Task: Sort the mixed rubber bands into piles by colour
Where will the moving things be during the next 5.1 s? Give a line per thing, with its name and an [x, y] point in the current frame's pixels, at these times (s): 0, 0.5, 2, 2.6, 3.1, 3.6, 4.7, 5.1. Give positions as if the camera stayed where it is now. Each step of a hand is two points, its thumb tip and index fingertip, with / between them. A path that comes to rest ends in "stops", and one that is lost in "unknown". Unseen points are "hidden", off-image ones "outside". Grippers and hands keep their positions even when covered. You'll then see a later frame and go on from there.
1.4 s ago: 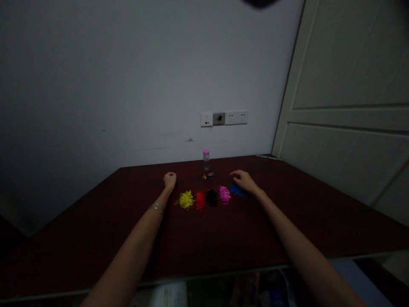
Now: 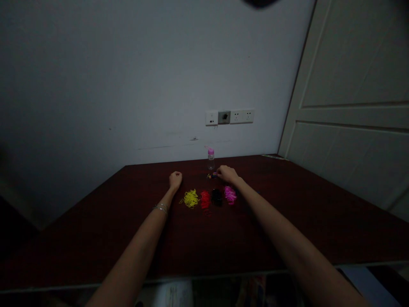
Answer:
left hand: [180, 174]/[182, 175] [180, 174]/[181, 175] [205, 178]/[203, 177] [205, 177]/[206, 178] [199, 173]/[200, 174] [208, 174]/[208, 176] [191, 170]/[193, 175] [187, 170]/[190, 175]
right hand: [218, 175]/[218, 175] [226, 173]/[225, 174] [252, 184]/[250, 184] [252, 184]/[249, 184] [252, 184]/[250, 185] [252, 184]/[249, 184] [252, 185]/[249, 185] [247, 181]/[245, 181]

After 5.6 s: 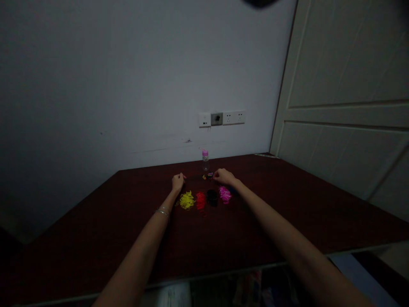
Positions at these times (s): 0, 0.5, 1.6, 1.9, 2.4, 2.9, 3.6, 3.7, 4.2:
black rubber band: hidden [209, 176] [214, 190] hidden hidden hidden hidden hidden hidden
yellow rubber band: hidden hidden hidden hidden hidden [202, 176] [197, 175] [196, 176] [191, 179]
left hand: [182, 173]/[186, 179] [182, 174]/[187, 179] [183, 175]/[187, 179] [187, 176]/[188, 179] [205, 179]/[202, 180] [202, 176]/[201, 177] [198, 175]/[197, 175] [196, 175]/[196, 175] [190, 180]/[191, 180]
right hand: [214, 179]/[214, 180] [212, 179]/[212, 180] [216, 187]/[214, 189] [225, 179]/[224, 180] [233, 175]/[231, 176] stops

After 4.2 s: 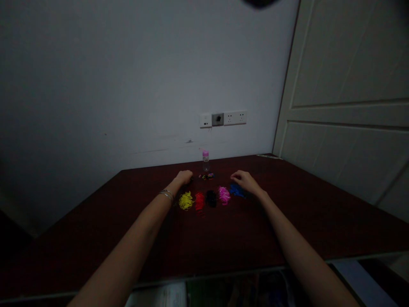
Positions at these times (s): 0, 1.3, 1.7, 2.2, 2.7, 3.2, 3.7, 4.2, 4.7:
yellow rubber band: [191, 179] [184, 184] hidden hidden hidden hidden hidden hidden hidden
red rubber band: hidden hidden hidden hidden hidden hidden [212, 174] [208, 176] [201, 190]
left hand: [190, 180]/[192, 180] [183, 183]/[185, 183] [177, 177]/[178, 179] [177, 178]/[178, 180] [179, 179]/[179, 182] stops
right hand: [233, 178]/[230, 179] [232, 179]/[230, 180] [231, 179]/[230, 180] [225, 178]/[222, 178] [216, 180]/[214, 180] [212, 178]/[213, 178] [213, 174]/[213, 176] [211, 176]/[211, 177] [203, 190]/[203, 192]

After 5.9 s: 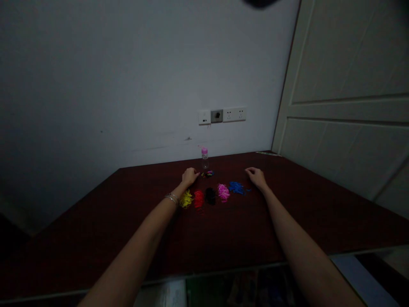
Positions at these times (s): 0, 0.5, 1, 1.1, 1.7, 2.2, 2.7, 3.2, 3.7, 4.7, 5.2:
pink rubber band: [199, 173] [198, 174] [199, 173] [199, 173] [218, 181] [218, 184] hidden hidden hidden hidden hidden
left hand: [200, 173]/[197, 174] [198, 173]/[197, 175] [200, 173]/[198, 174] [200, 173]/[198, 174] [216, 180]/[216, 180] [215, 182]/[217, 183] [183, 173]/[185, 174] [181, 174]/[184, 176] stops
right hand: [247, 170]/[244, 171] [246, 171]/[244, 171] [246, 171]/[243, 172] [246, 171]/[243, 171] [245, 172]/[243, 172] [246, 172]/[243, 172] [245, 172]/[243, 172] [219, 172]/[215, 172] [212, 175]/[209, 174] [213, 168]/[212, 165] [211, 168]/[211, 162]

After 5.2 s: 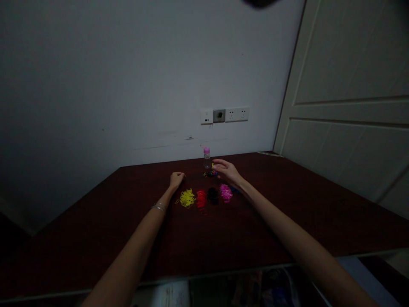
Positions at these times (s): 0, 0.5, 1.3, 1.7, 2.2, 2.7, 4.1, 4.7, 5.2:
yellow rubber band: [213, 165] [192, 183] hidden hidden hidden hidden hidden hidden hidden
yellow rubber band: hidden hidden [205, 175] [205, 175] [205, 175] [204, 174] [187, 188] hidden hidden
left hand: [183, 175]/[186, 177] [183, 175]/[186, 177] [184, 175]/[186, 178] [186, 175]/[187, 177] [202, 175]/[202, 175] [203, 174]/[203, 174] [184, 187]/[186, 188] [182, 174]/[183, 177] [179, 174]/[181, 176]
right hand: [213, 168]/[213, 162] [195, 185]/[192, 179] [218, 174]/[216, 169] [254, 172]/[253, 170] [254, 175]/[254, 174] [254, 175]/[253, 174] [254, 177]/[253, 175] [254, 177]/[253, 175] [239, 173]/[237, 172]

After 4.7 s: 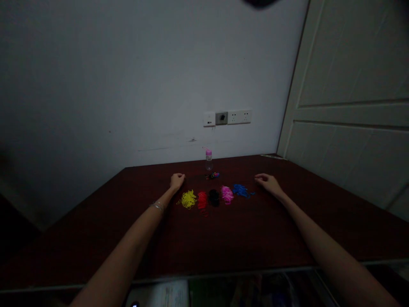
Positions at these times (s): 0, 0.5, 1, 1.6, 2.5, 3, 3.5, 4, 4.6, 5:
pink rubber band: hidden hidden hidden hidden [217, 174] [220, 170] [221, 176] [222, 182] hidden hidden
left hand: [184, 174]/[185, 177] [181, 174]/[183, 177] [182, 176]/[185, 178] [183, 176]/[185, 179] [183, 177]/[185, 179] [183, 177]/[185, 179] [183, 177]/[185, 179] [183, 177]/[185, 179] [203, 180]/[202, 179] [204, 178]/[205, 178]
right hand: [256, 179]/[255, 178] [241, 175]/[239, 174] unknown

